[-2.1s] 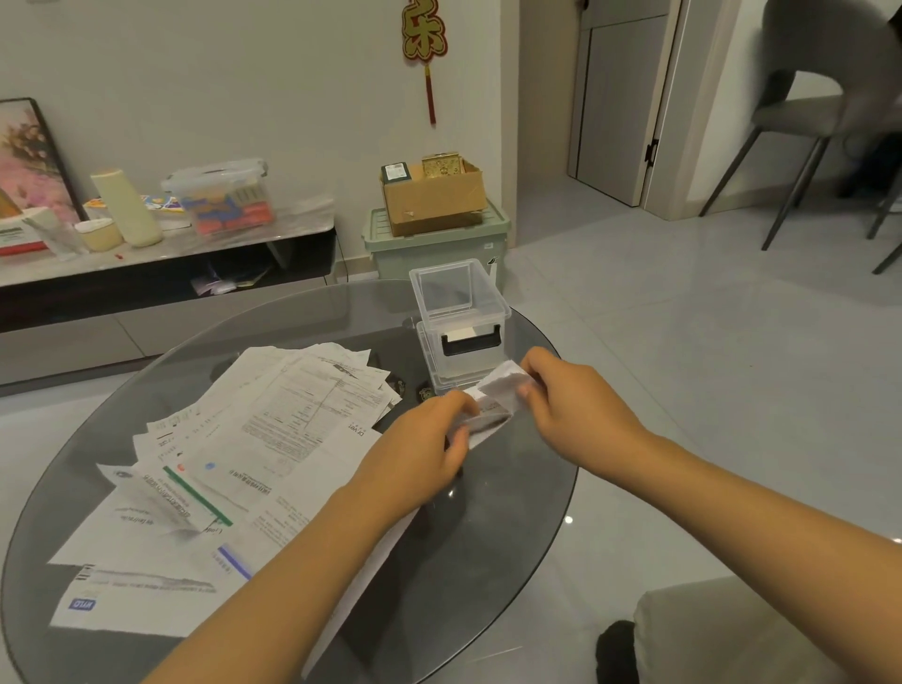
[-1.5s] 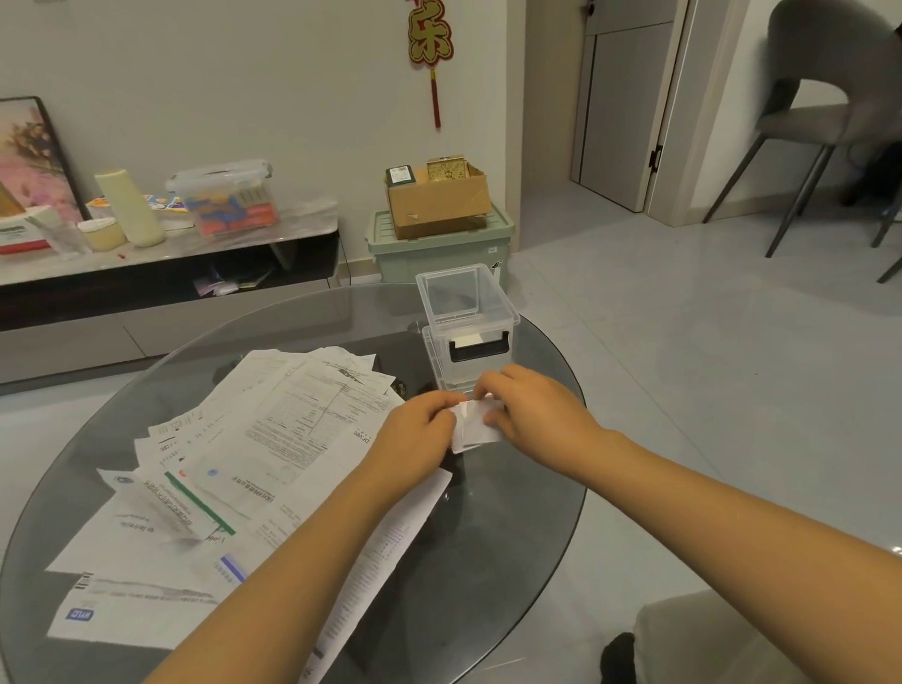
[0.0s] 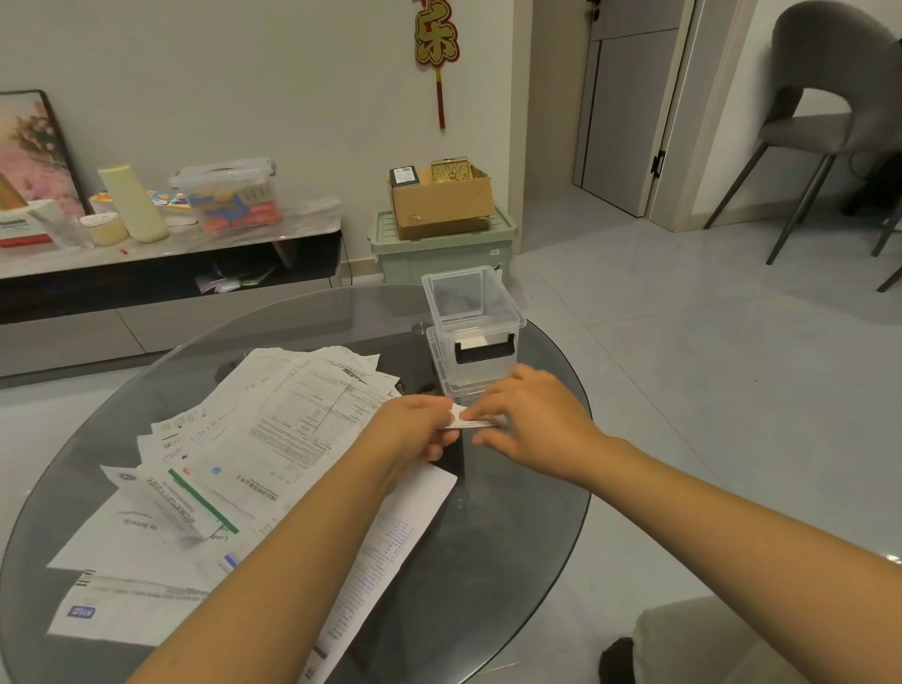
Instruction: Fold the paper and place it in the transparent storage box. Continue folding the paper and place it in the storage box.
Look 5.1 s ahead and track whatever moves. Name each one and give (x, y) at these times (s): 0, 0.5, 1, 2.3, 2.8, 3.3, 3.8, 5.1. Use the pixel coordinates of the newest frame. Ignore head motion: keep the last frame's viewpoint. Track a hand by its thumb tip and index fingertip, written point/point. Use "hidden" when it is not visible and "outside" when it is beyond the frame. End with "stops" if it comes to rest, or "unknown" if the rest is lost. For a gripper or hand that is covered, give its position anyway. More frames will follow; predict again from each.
small folded white paper: (469, 419) (477, 402) (471, 394) (491, 328) (496, 327) (483, 327) hidden hidden
white sheet with blue stripe: (347, 543) (347, 543) (347, 543) (347, 543) (347, 543) (347, 543) (347, 543) (390, 484)
left hand: (449, 415)/(457, 406) (464, 397)/(479, 395) (455, 396)/(466, 397) (489, 329)/(494, 327) (491, 327)/(492, 322) (469, 309)/(473, 315) (404, 355)/(409, 359) (356, 594)/(364, 499)
right hand: (464, 428)/(453, 404) (490, 403)/(495, 410) (484, 393)/(481, 393) (478, 314)/(502, 293) (476, 312)/(498, 296) (472, 312)/(500, 272) (415, 366)/(418, 324) (366, 532)/(357, 502)

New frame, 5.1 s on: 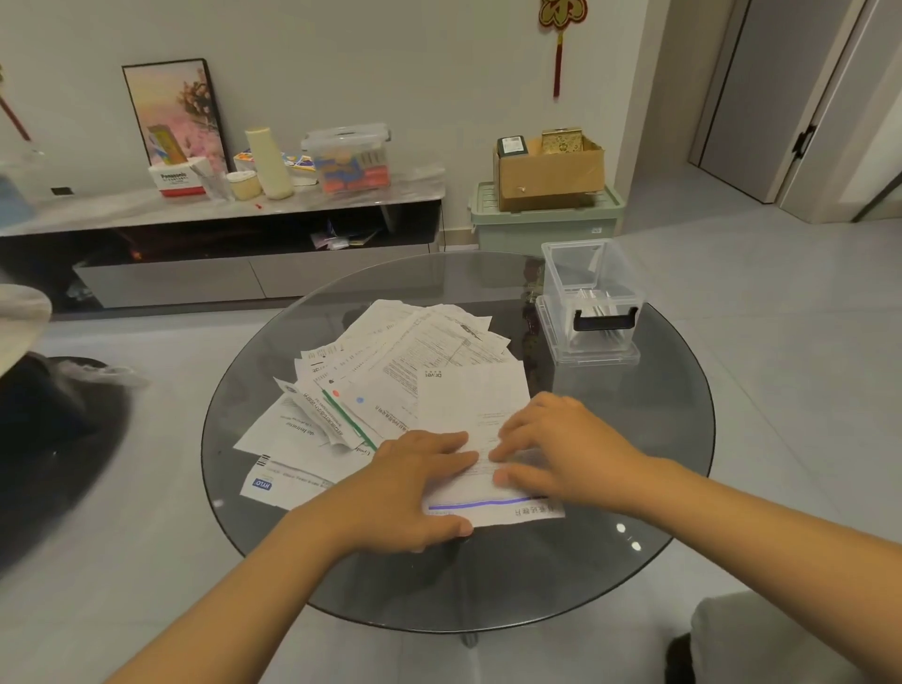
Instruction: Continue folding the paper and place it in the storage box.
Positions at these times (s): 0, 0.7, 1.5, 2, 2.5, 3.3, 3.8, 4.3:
left hand: (476, 518)/(482, 441) (486, 513)/(488, 450) (475, 454)/(426, 352) (495, 466)/(499, 446) (501, 463)/(492, 469) (479, 466)/(484, 390) (481, 478)/(493, 453) (494, 479)/(497, 463)
right hand: (488, 468)/(476, 442) (509, 479)/(500, 480) (503, 434)/(508, 362) (531, 455)/(518, 439) (532, 464)/(510, 425) (504, 448)/(489, 388) (505, 459)/(498, 446) (515, 484)/(519, 482)

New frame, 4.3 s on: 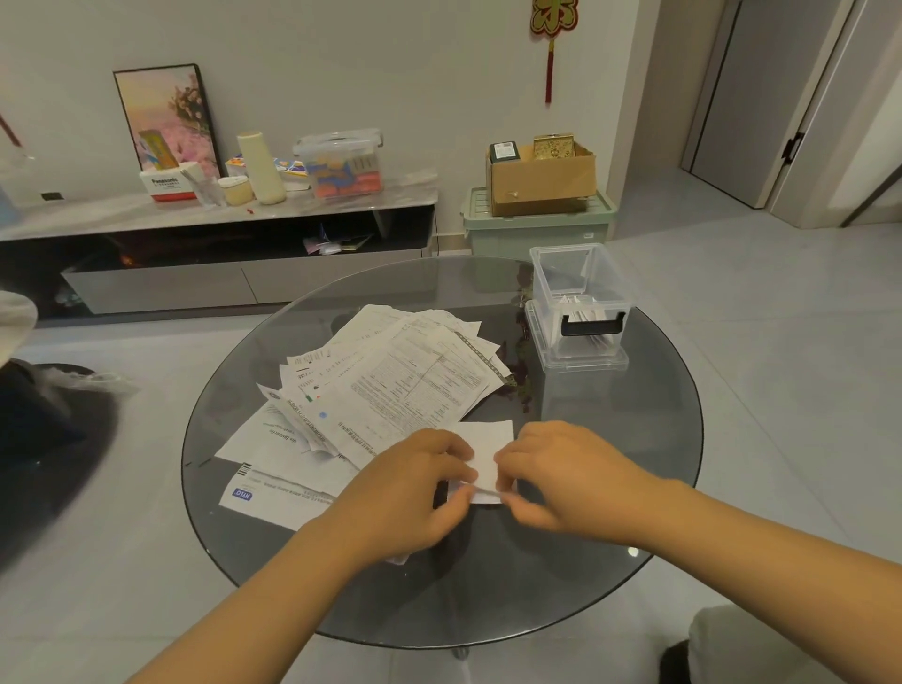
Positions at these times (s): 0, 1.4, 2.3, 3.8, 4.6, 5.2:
white sheet with blue stripe: (483, 456) (488, 448) (502, 422) (596, 289) (595, 299) (595, 308)
left hand: (480, 486)/(483, 469) (484, 449)/(487, 436) (492, 409)/(493, 413) (593, 281)/(596, 310) (602, 290)/(588, 327) (610, 296)/(602, 330)
right hand: (500, 491)/(505, 489) (480, 451)/(471, 433) (521, 430)/(528, 442) (609, 275)/(593, 275) (615, 274)/(593, 270) (617, 300)/(611, 292)

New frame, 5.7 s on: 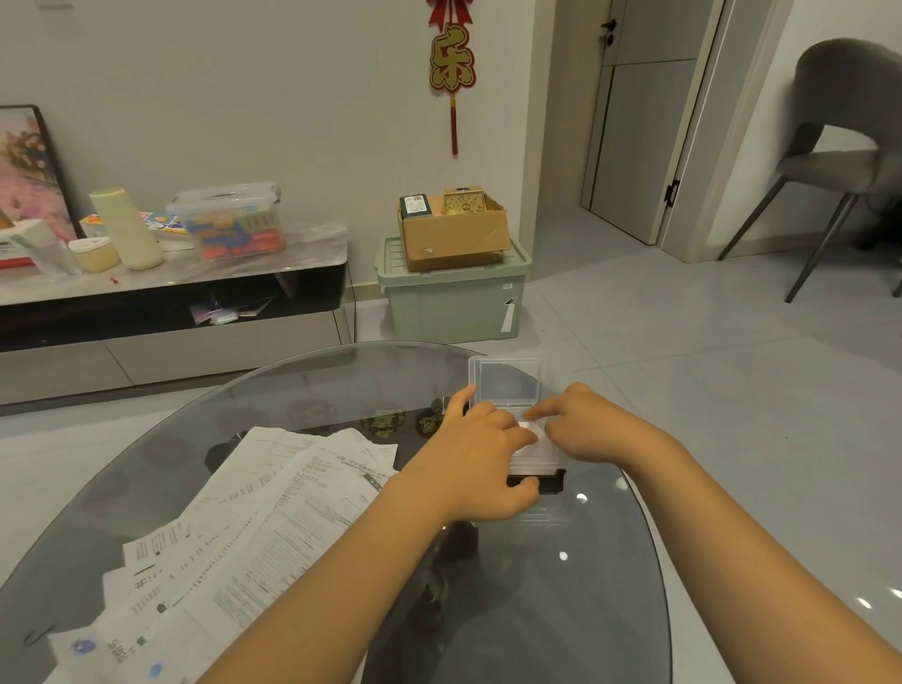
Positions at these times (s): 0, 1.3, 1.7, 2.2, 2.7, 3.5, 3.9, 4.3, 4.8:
printed form with blue dot: (285, 568) (313, 577) (325, 589) (376, 609) (420, 606) (402, 628) (407, 601) (404, 593) (406, 632)
left hand: (538, 475)/(541, 434) outside/(298, 594) outside outside/(345, 666) outside/(412, 663) outside (378, 673)/(374, 599) (376, 675)/(393, 614) outside/(405, 676)
right hand: (553, 414)/(520, 405) (396, 600)/(362, 563) outside/(336, 628) (427, 655)/(463, 642) (467, 641)/(435, 534) outside (427, 636)/(445, 622) (413, 630)/(400, 572) outside/(408, 657)

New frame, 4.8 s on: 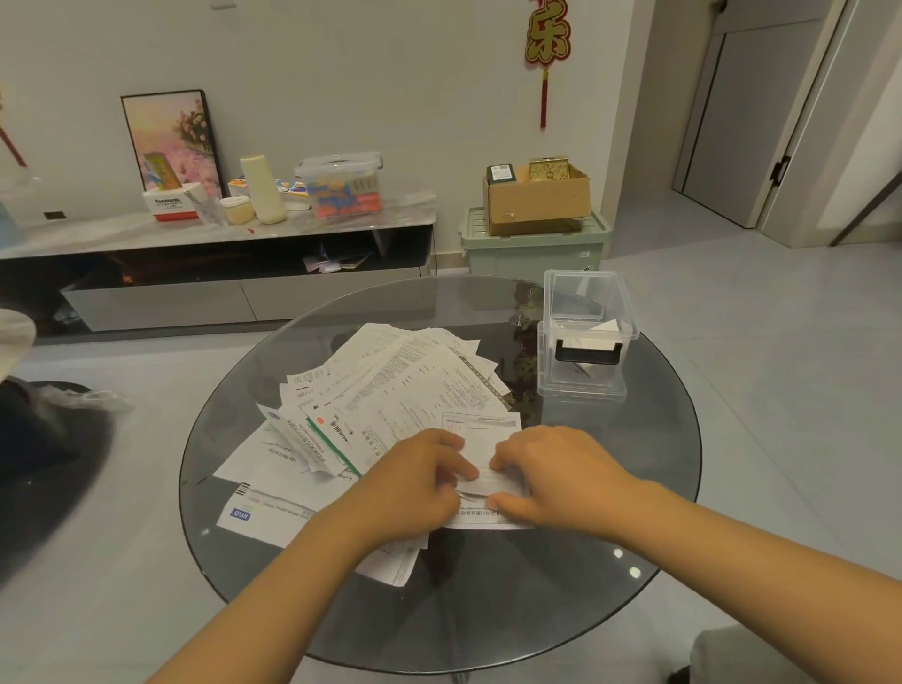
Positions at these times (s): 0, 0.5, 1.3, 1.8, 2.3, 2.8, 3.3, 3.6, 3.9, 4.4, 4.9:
printed form with blue dot: (479, 465) (483, 448) (485, 441) (497, 441) (502, 393) (572, 297) (619, 293) (633, 291) (636, 293) (623, 298) (610, 302)
left hand: (454, 479)/(483, 466) (487, 450)/(482, 458) (474, 447)/(454, 399) (500, 443)/(499, 425) (485, 381)/(499, 380) (548, 293)/(538, 259) (601, 313)/(589, 342) (608, 323)/(620, 314) (617, 323)/(615, 334) (594, 320)/(593, 351) (571, 302)/(594, 304)
right hand: (481, 489)/(485, 456) (490, 447)/(509, 466) (506, 440)/(494, 407) (493, 447)/(491, 433) (515, 395)/(525, 409) (594, 295)/(588, 303) (639, 293)/(627, 280) (654, 290)/(645, 279) (653, 289)/(645, 280) (606, 321)/(619, 328) (628, 302)/(607, 303)

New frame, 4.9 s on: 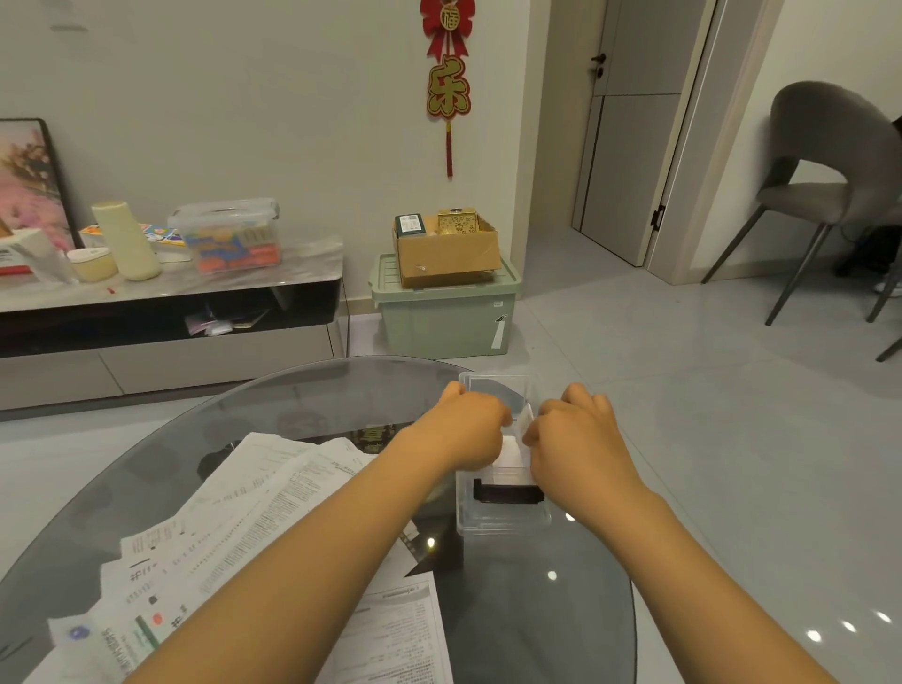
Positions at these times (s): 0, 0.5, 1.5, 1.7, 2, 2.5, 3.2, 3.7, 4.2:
printed form with blue dot: (526, 423) (537, 430) (497, 457) (487, 465) (486, 465) (481, 472) hidden hidden hidden
printed form with black heading and border: (393, 642) (393, 642) (393, 642) (393, 642) (393, 642) (393, 642) (393, 642) (413, 626) (405, 612)
transparent storage box with black latch: (500, 447) (498, 450) (495, 453) (488, 456) (487, 457) (485, 457) (488, 468) (489, 482) (489, 482)
left hand: (484, 419)/(509, 413) (518, 455)/(495, 447) (472, 438)/(509, 423) (462, 452)/(496, 429) (475, 458)/(478, 436) (485, 453)/(484, 455) (443, 461)/(473, 457) outside/(414, 645) outside/(425, 670)
right hand: (544, 428)/(523, 422) (555, 434)/(526, 415) (514, 435)/(534, 472) (508, 444)/(538, 480) (508, 446)/(507, 472) (513, 443)/(488, 464) (509, 475)/(466, 456) (434, 659)/(402, 622) outside

